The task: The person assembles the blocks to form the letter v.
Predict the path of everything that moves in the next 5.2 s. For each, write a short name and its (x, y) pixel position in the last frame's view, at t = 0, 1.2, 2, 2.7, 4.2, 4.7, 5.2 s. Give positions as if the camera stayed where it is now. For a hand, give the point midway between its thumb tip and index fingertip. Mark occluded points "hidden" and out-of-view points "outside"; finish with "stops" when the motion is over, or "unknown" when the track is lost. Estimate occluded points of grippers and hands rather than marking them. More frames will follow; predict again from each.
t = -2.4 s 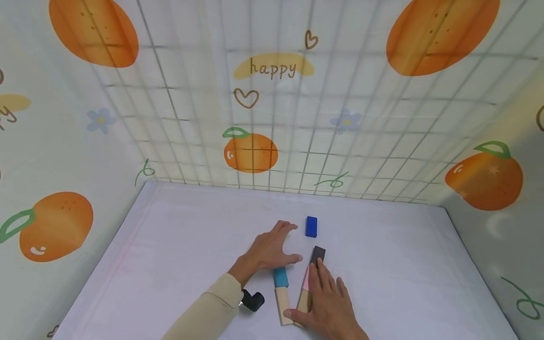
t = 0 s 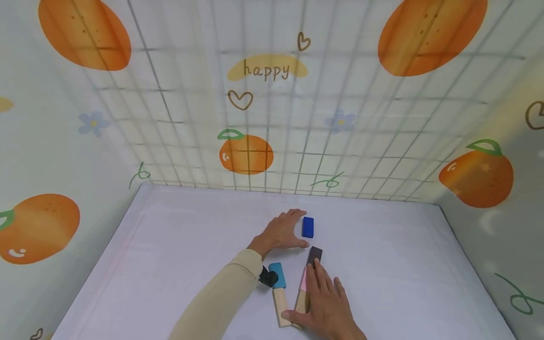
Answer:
dark blue block: (308, 228) (308, 228) (308, 227) (307, 227) (301, 227) (292, 228) (284, 233)
left hand: (323, 225) (328, 221) (325, 223) (324, 223) (318, 223) (310, 225) (301, 230)

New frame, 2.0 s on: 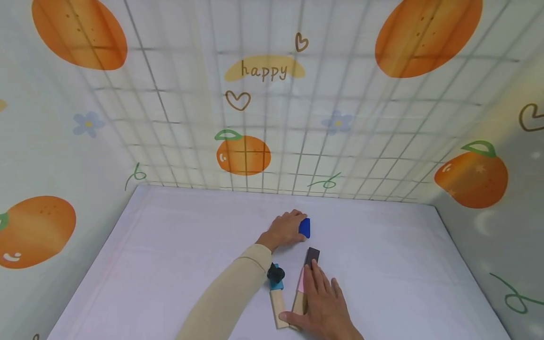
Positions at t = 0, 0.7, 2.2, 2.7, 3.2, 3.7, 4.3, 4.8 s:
dark blue block: (305, 228) (304, 228) (298, 228) (289, 229) (281, 234) (272, 241) (271, 249) (270, 252)
left hand: (322, 224) (322, 224) (315, 224) (307, 226) (299, 230) (291, 237) (290, 246) (291, 248)

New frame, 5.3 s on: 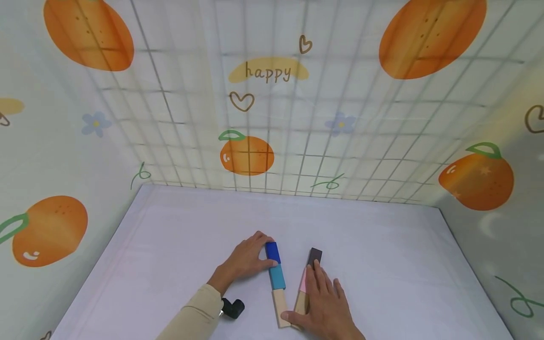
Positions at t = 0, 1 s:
left hand: (292, 248) (305, 279)

